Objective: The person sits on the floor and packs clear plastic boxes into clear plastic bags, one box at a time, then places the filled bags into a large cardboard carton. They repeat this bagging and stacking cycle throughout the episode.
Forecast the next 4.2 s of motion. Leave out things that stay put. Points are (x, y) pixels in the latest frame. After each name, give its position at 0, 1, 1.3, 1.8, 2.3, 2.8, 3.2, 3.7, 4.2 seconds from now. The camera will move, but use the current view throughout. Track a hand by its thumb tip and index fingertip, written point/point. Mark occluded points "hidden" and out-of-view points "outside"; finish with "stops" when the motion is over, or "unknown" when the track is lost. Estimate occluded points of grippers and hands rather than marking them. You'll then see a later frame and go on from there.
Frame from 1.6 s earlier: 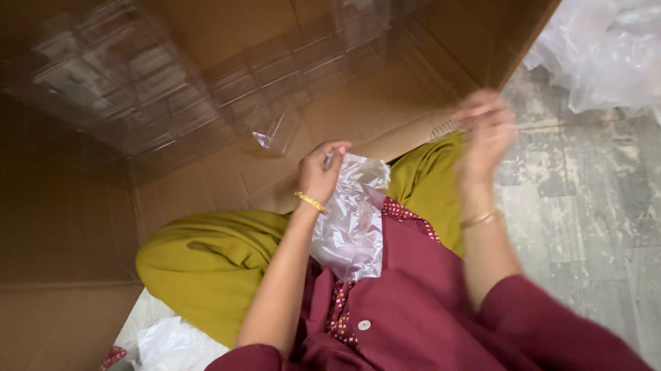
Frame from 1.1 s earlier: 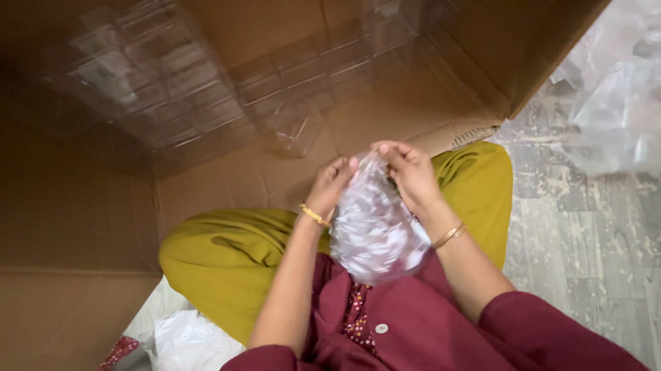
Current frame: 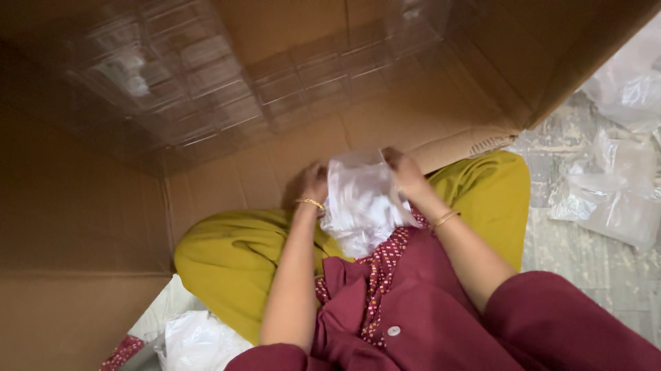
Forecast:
clear plastic box: (358, 177) (600, 279) (619, 191) (624, 98) hidden hidden hidden hidden hidden
thin clear plastic bag: (362, 201) (597, 280) (614, 191) (624, 98) hidden hidden hidden hidden hidden
bagged clear plastic box: (604, 204) (604, 204) (632, 145) hidden hidden hidden hidden hidden hidden
thin clear plastic bag: hidden (360, 232) (362, 234) (343, 211) (296, 190) (330, 147) (390, 85) (338, 133) (326, 200)
stack of clear plastic boxes: (418, 19) (418, 19) (418, 19) (418, 19) (418, 19) (418, 19) outside (348, 48) (331, 121)
left hand: (331, 165)/(331, 166) (358, 166)/(360, 165) (358, 174)/(362, 169) (306, 148)/(314, 137) (251, 146)/(248, 134) (363, 62)/(341, 30) outside (323, 100)/(272, 67) (314, 160)/(286, 134)
right hand: (388, 158)/(384, 151) (631, 306)/(618, 296) (644, 213)/(632, 219) (616, 115)/(642, 108) (461, 2)/outside outside outside (393, 49)/outside (358, 136)/(375, 92)

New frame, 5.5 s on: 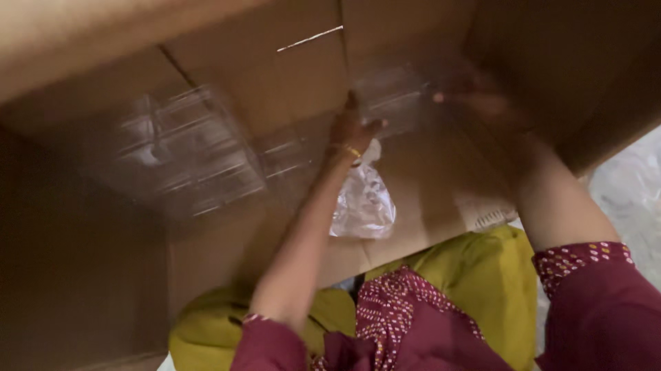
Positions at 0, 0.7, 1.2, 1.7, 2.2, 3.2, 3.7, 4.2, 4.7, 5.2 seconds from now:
thin clear plastic bag: (362, 201) (351, 357) outside outside outside outside outside (439, 356) outside outside
row of clear plastic boxes: (395, 95) (359, 264) (358, 276) (359, 330) stops
clear plastic box: hidden hidden hidden hidden hidden (396, 318) (396, 318) (429, 303) (465, 370) outside
left hand: (389, 118)/(353, 77) (332, 277)/(302, 247) (322, 279)/(275, 250) (347, 302)/(367, 276) (380, 309)/(387, 307) (347, 312)/(357, 320) (355, 276)/(357, 256) (384, 256)/(384, 249) (404, 266)/(404, 261) (460, 306)/(456, 281)
right hand: (434, 94)/(432, 62) (388, 268)/(395, 233) (401, 257)/(421, 210) (391, 345)/(385, 319) (423, 309)/(415, 307) (429, 316)/(420, 332) (425, 257)/(404, 246) (447, 242)/(439, 238) (477, 265)/(470, 254) (539, 299)/(506, 301)

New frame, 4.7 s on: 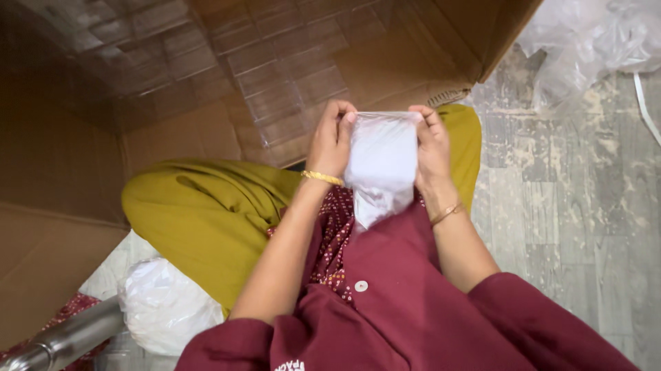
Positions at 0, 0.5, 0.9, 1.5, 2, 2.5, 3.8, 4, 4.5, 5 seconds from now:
thin clear plastic bag: (382, 160) (409, 169) (594, 80) (581, 113) (581, 113) (581, 113) hidden hidden hidden hidden
thin clear plastic bag: hidden (357, 117) (362, 138) (362, 156) (338, 191) (332, 168) (586, 34) hidden hidden hidden
clear plastic box: (384, 147) (414, 171) (599, 80) (587, 115) (587, 115) (587, 115) hidden hidden hidden hidden
clear plastic box: hidden hidden (286, 144) (286, 144) (286, 144) (310, 131) (586, 36) hidden hidden hidden
clear packet of plastic bags: (167, 307) (167, 307) (167, 307) (167, 307) (167, 307) (167, 307) (167, 307) (167, 307) (173, 307) outside
left hand: (349, 111)/(350, 109) (387, 113)/(384, 88) (367, 131)/(372, 116) (356, 127)/(360, 125) (288, 172)/(284, 182) (288, 151)/(290, 142) (311, 138)/(316, 135) (298, 123)/(303, 116) (156, 287)/(167, 258) (137, 302)/(135, 266)
right hand: (415, 119)/(410, 111) (462, 136)/(437, 147) (654, 94)/(634, 82) (377, 128)/(371, 124) (384, 150)/(372, 159) (350, 125)/(343, 120) (596, 46)/(583, 41) (436, 85)/(434, 88) (356, 115)/(351, 117) (319, 115)/(310, 107)

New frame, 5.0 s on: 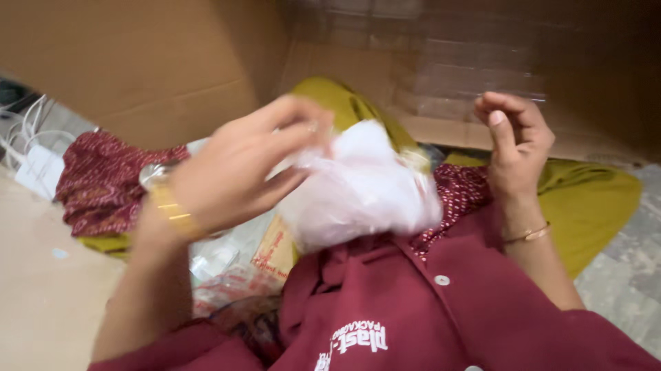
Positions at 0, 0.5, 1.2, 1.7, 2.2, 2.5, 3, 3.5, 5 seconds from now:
clear packet of plastic bags: (356, 191) (363, 166) (354, 167) (361, 171) (319, 229) (337, 160) stops
flat stack of white plastic bags: hidden (371, 162) (361, 168) (359, 182) (412, 165) (398, 180) (400, 185) (402, 184) (405, 187)
left hand: (306, 178)/(317, 150) (359, 189)/(349, 137) (359, 184)/(351, 136) (397, 172)/(404, 84) (318, 220)/(327, 211) (418, 146)/(418, 76) (439, 130)/(433, 132) (428, 107)/(423, 114) (429, 106)/(416, 105)
right hand: (495, 114)/(491, 103) (447, 145)/(436, 135) (396, 149)/(398, 137) (396, 157)/(398, 147) (491, 124)/(486, 119) (456, 129)/(452, 125) (454, 144)/(451, 143) (464, 132)/(462, 128) (516, 118)/(513, 112)

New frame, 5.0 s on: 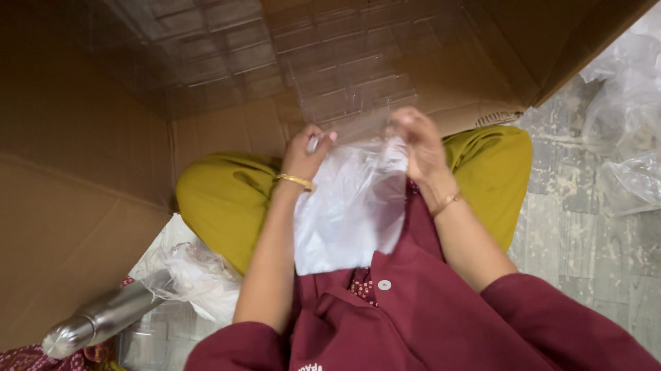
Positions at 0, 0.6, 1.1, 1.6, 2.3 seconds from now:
flat stack of white plastic bags: (341, 214) (341, 210) (352, 229) (375, 218) (384, 208)
thin clear plastic bag: (367, 165) (388, 182) (380, 175) (647, 119) (655, 107)
clear plastic box: (356, 124) (365, 147) (377, 164) (650, 123) (655, 110)
left hand: (328, 135)/(318, 137) (335, 136)/(339, 138) (361, 136)/(360, 138) (385, 142)/(390, 138) (392, 137)/(396, 136)
right hand: (398, 124)/(393, 120) (395, 139)/(391, 134) (401, 148)/(369, 157) outside (421, 139)/(416, 138)

